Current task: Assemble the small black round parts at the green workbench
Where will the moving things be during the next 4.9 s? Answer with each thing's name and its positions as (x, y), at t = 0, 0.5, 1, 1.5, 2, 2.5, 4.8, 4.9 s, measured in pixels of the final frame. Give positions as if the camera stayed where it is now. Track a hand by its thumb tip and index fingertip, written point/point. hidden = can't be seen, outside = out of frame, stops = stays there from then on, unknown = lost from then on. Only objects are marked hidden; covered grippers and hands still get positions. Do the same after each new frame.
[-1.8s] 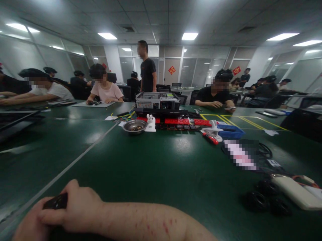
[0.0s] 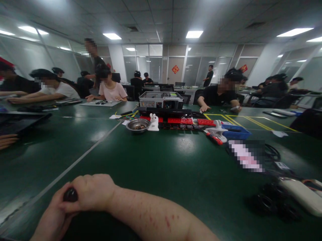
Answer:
black round plastic part: (70, 195) (70, 190) (80, 178) (92, 157) (108, 143) (123, 139) stops
black round plastic part: (275, 192) (275, 192) (275, 192) (275, 192) (275, 192) (275, 192) (177, 150) (177, 150)
right hand: (53, 210)/(73, 190) (54, 201)/(71, 185) (77, 177)/(95, 170) (103, 169)/(109, 162) (147, 187)/(146, 185) (289, 184)/(293, 185) (180, 144)/(176, 151) (180, 144)/(176, 151)

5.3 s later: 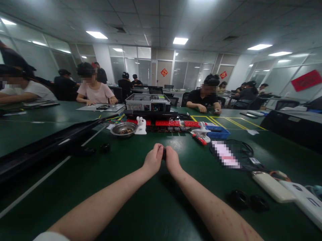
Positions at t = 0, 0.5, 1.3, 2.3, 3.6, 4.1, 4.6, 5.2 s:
black round plastic part: (164, 153) (161, 153) (164, 154) (159, 159) (167, 152) (167, 155) stops
left hand: (162, 149)/(164, 148) (165, 151)/(163, 151) (142, 151)/(137, 148) (110, 148)/(117, 142) (161, 146)/(166, 152) (165, 151)/(165, 151) (162, 146)/(163, 153) (162, 146)/(163, 150)
right hand: (167, 147)/(165, 154) (169, 148)/(166, 155) (170, 148)/(168, 154) (163, 153)/(163, 158) (166, 149)/(166, 152) (169, 147)/(164, 157) (162, 153)/(164, 150) (166, 148)/(164, 152)

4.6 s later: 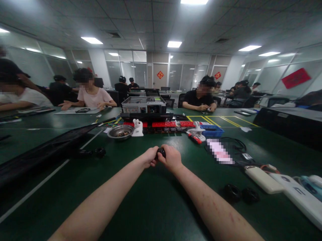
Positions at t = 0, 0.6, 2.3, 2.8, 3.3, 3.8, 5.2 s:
right hand: (158, 153)/(160, 150) (161, 148)/(160, 152) (158, 154)/(159, 151) (155, 169)/(151, 157) (176, 175)/(172, 170) (163, 146)/(159, 156) (159, 154)/(161, 145)

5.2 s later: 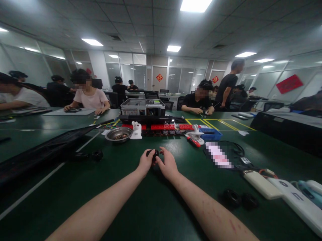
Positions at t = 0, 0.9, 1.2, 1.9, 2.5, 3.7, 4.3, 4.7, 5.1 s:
right hand: (158, 157)/(160, 148) (156, 160)/(158, 147) (161, 153)/(161, 162) (159, 155)/(158, 155) (160, 156)/(159, 152) (158, 159)/(158, 152) (158, 159)/(157, 151) (162, 154)/(160, 160) (158, 159)/(158, 153)

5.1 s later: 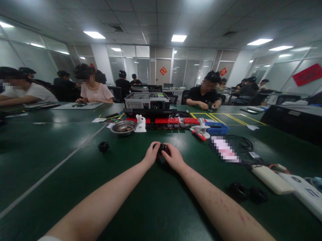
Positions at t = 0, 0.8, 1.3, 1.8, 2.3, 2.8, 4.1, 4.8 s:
right hand: (162, 152)/(162, 145) (162, 152)/(162, 144) (164, 147)/(164, 154) (163, 148)/(161, 147) (163, 151)/(162, 143) (164, 148)/(164, 153) (162, 150)/(162, 143) (162, 151)/(161, 146)

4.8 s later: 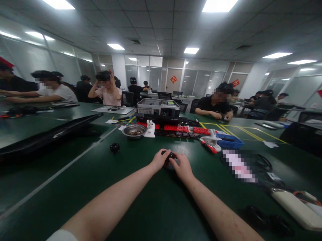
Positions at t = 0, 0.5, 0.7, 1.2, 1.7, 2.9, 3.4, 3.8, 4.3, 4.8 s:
left hand: (170, 149)/(169, 152) (171, 156)/(170, 149) (168, 151)/(168, 150) (169, 154)/(168, 150) (166, 148)/(168, 151) (170, 156)/(170, 149) (168, 150)/(169, 151) (171, 156)/(170, 150) (169, 150)/(169, 151) (171, 154)/(171, 152)
right hand: (171, 159)/(170, 153) (175, 154)/(172, 162) (172, 157)/(171, 154) (174, 155)/(173, 154) (170, 161)/(169, 151) (175, 155)/(173, 163) (170, 162)/(170, 151) (175, 154)/(173, 161) (171, 160)/(172, 149) (173, 156)/(172, 155)

